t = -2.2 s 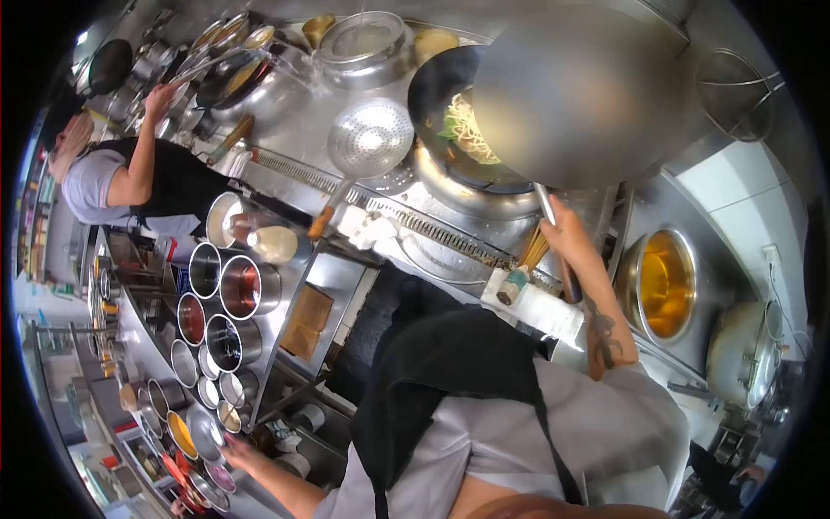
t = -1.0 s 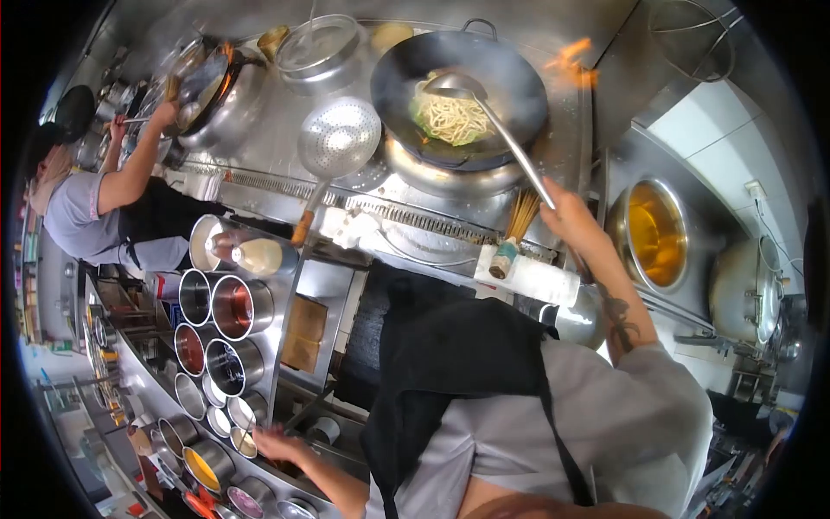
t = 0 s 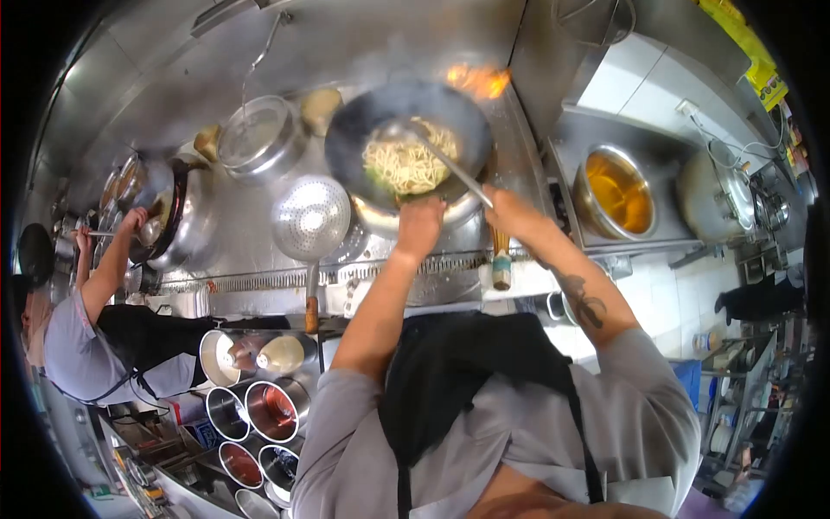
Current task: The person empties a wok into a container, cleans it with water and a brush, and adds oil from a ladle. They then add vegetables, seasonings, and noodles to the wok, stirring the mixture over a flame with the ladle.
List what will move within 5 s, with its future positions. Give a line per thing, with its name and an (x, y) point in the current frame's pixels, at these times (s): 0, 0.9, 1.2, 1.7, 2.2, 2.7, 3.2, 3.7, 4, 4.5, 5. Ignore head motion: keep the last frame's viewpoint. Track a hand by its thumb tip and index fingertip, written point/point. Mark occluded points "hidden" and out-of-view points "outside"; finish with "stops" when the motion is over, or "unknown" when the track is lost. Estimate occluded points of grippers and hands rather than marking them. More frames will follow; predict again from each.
long steel ladle: (447, 163) (468, 176) (447, 207) (461, 177) (484, 200) (468, 194) (470, 166) (479, 184) (485, 148) (432, 125) (458, 154)
black wok: (409, 143) (407, 143) (407, 143) (407, 143) (407, 143) (412, 153) (421, 181) (411, 145) stops
white cloth: (355, 295) (355, 295) (355, 295) (357, 277) (407, 216) (413, 222) (415, 285) (407, 217) stops
left hand: (444, 212)/(436, 218) (432, 222)/(422, 202) (365, 300)/(340, 274) (363, 274)/(359, 270) (402, 195)/(413, 200) (414, 209)/(415, 208) (423, 271)/(426, 274) (413, 202)/(415, 200) stops
right hand: (491, 210)/(489, 199) (517, 248)/(514, 227) (504, 259)/(497, 238) (506, 230)/(503, 218) (550, 253)/(542, 230) (532, 238)/(524, 218) (527, 209)/(524, 197) (548, 222)/(544, 210) (530, 202)/(530, 193) (453, 161)/(456, 162) (520, 194)/(517, 173)

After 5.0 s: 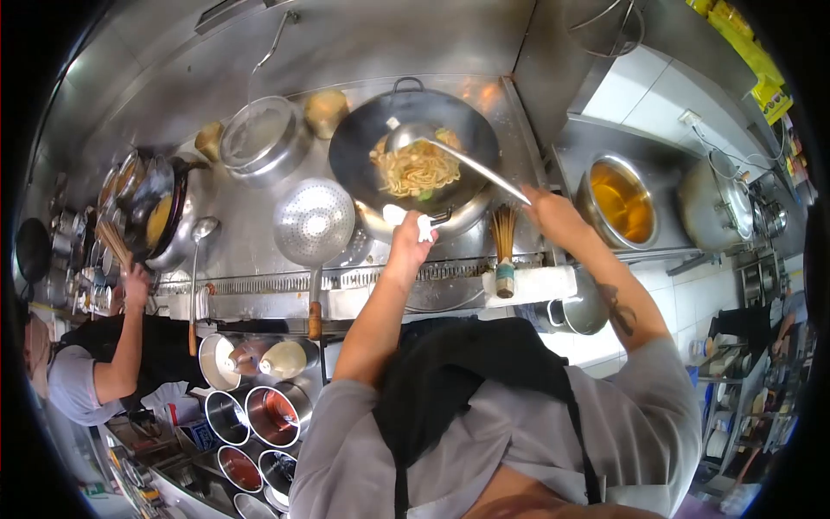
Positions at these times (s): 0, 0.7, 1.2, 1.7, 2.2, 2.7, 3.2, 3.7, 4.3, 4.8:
long steel ladle: (467, 162) (486, 204) (489, 194) (504, 192) (494, 140) (350, 173) (223, 160) (253, 143) (239, 94) (256, 132)
white cloth: (412, 222) (408, 218) (412, 232) (348, 278) (360, 293) stops
left hand: (420, 209)/(422, 209) (414, 204)/(414, 207) (397, 210)/(407, 215) (361, 288)/(350, 281) (374, 295)/(350, 265) (395, 249)/(391, 246) (244, 187)/(243, 190) (258, 152)/(259, 153) (245, 121)/(245, 128) (253, 146)/(252, 150)
right hand: (528, 204)/(526, 183) (545, 252)/(543, 234) (533, 252)/(532, 234) (527, 256)/(525, 247) (496, 216)/(495, 198) (427, 240)/(415, 204) (511, 279)/(507, 251) (491, 286)/(491, 260) (490, 290)/(493, 266) (490, 294)/(490, 273)

